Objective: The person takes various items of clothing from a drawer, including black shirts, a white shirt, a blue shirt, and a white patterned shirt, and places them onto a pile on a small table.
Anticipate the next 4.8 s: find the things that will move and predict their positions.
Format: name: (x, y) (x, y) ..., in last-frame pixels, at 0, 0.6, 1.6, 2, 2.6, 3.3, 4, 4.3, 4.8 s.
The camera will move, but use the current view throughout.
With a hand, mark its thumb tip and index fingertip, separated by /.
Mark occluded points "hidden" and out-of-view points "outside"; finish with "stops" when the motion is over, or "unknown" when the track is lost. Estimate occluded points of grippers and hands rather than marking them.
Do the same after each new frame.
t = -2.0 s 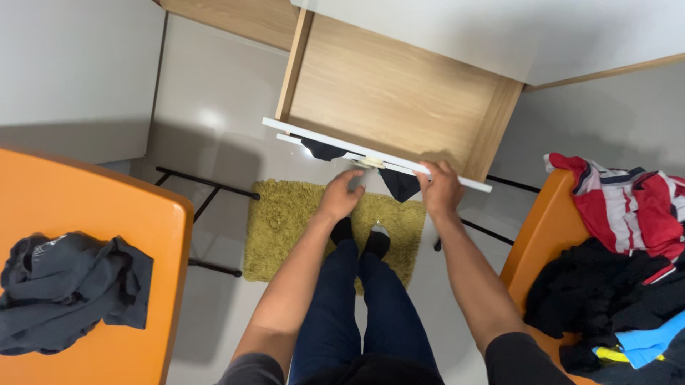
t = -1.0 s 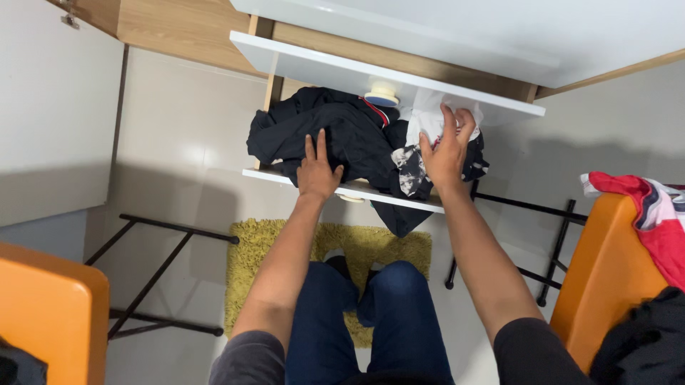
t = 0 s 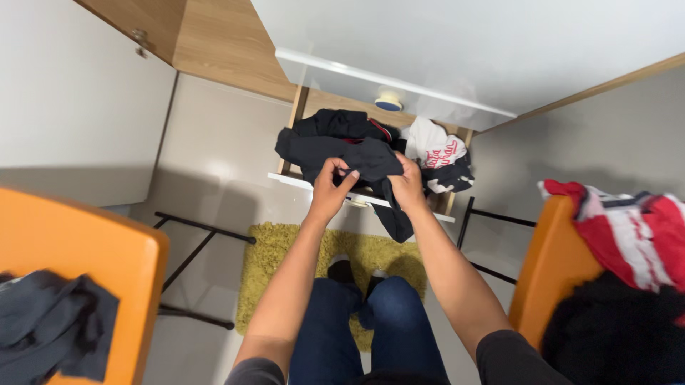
plain black shirt: (348, 160) (452, 352) outside outside outside outside outside outside outside
left hand: (357, 174)/(348, 167) (412, 310)/(410, 293) outside outside outside outside outside outside outside
right hand: (383, 163)/(381, 155) (452, 280)/(480, 235) outside outside outside outside outside outside outside

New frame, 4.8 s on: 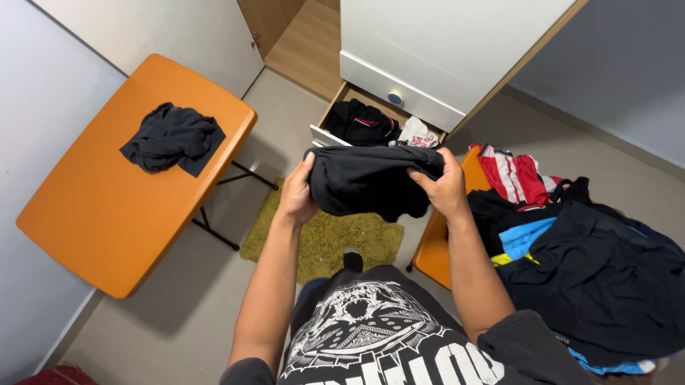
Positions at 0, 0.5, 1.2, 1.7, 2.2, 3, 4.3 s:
plain black shirt: (371, 181) (414, 210) (525, 230) (541, 243) (531, 247) (551, 237) (551, 237)
left hand: (310, 156)/(328, 153) (384, 239)/(374, 188) (491, 235)/(482, 196) (529, 247)/(521, 214) (520, 254)/(517, 231) (401, 225)/(399, 209) (194, 193)/(188, 183)
right hand: (410, 171)/(422, 161) (463, 210)/(470, 202) (603, 230)/(635, 212) (571, 252)/(591, 218) (555, 271)/(569, 237) (450, 233)/(457, 214) (249, 169)/(249, 155)

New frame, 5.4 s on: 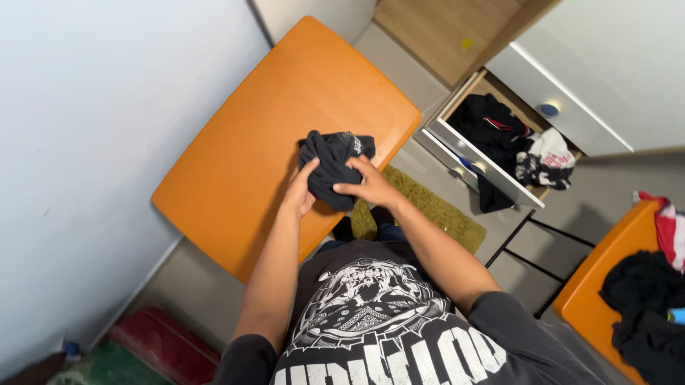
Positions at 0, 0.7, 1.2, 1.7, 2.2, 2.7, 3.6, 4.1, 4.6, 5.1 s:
dark T-shirt with white graphic: (335, 166) (440, 194) (510, 229) (525, 254) (553, 302) (553, 329) outside outside outside outside
left hand: (313, 164)/(314, 158) (401, 193)/(408, 166) (491, 212)/(496, 200) (527, 245)/(529, 230) (555, 355)/(541, 305) (533, 334)/(534, 319) outside outside outside (668, 324)/(667, 302)
right hand: (338, 190)/(345, 174) (499, 195)/(509, 190) (567, 263)/(593, 213) (614, 259)/(603, 250) (653, 331)/(636, 320) outside/(673, 377) outside outside outside outside

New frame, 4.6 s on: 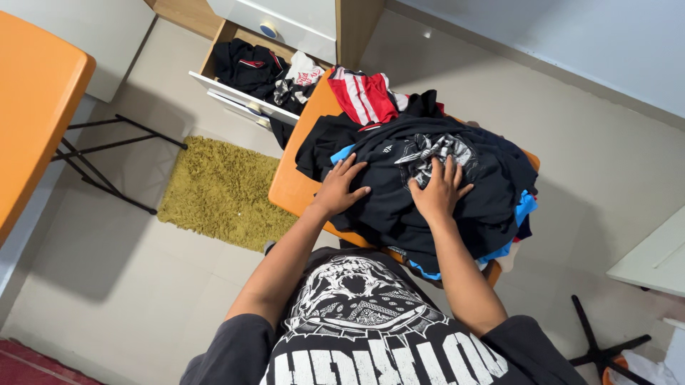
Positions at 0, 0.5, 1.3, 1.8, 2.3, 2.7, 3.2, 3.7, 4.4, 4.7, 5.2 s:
black polo shirt with red and white trim: (249, 68) (249, 68) (249, 68) (249, 68) (249, 68) (249, 68) (258, 57) (219, 12) outside (91, 25) (82, 23)
left hand: (369, 192)/(364, 164) (290, 160)/(284, 142) (164, 135)/(166, 125) (164, 87)/(169, 80) (184, 36)/(187, 30) (203, 35)/(205, 28) (205, 46)/(208, 42) (192, 35)/(196, 31) (112, 13)/(131, 18) outside (27, 27)/outside
right hand: (410, 183)/(433, 159) (336, 173)/(344, 151) (220, 142)/(228, 125) (226, 97)/(235, 85) (258, 76)/(266, 69) (258, 68)/(266, 63) (267, 77)/(277, 64) (240, 19)/(241, 22) outside (154, 46)/(160, 16) (154, 4)/outside

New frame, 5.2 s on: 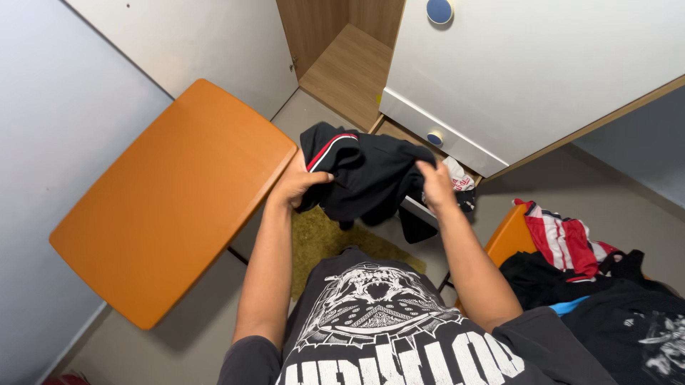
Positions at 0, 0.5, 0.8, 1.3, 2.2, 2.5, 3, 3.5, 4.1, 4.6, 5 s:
black polo shirt with red and white trim: (364, 174) (390, 198) (377, 220) (375, 219) (423, 287) (458, 309) (576, 288) (620, 295) (581, 305) stops
left hand: (328, 174)/(323, 135) (308, 177)/(317, 178) (300, 200)/(307, 192) (353, 258)/(306, 226) (376, 329)/(376, 309) (407, 340)/(409, 325) (509, 323)/(510, 296) (605, 328)/(590, 297) (587, 355)/(577, 314) (589, 359)/(575, 316) (575, 341)/(569, 324)
right hand: (416, 163)/(413, 154) (467, 187)/(460, 176) (451, 194)/(441, 183) (402, 223)/(389, 209) (471, 337)/(469, 307) (514, 355)/(518, 320) outside outside (663, 356)/outside (639, 350)/(676, 330) (650, 356)/outside

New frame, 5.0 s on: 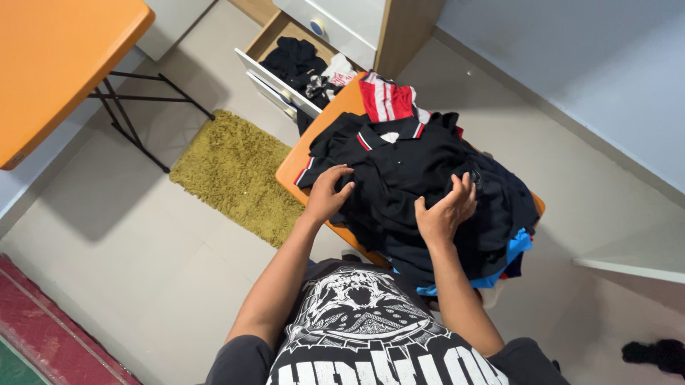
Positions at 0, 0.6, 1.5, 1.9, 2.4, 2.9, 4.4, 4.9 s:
crumpled black garment: (293, 62) (293, 62) (293, 62) (293, 62) (293, 62) (293, 62) (263, 1) (249, 4)
left hand: (352, 186)/(350, 172) (266, 160)/(265, 145) (170, 89)/(170, 76) (180, 50)/(182, 37) (187, 20)/(190, 9) (230, 19)/(235, 14) outside outside
right hand: (422, 198)/(456, 176) (311, 172)/(317, 150) (230, 93)/(238, 72) (240, 66)/(253, 51) (248, 42)/(260, 31) (289, 67)/(301, 63) outside outside

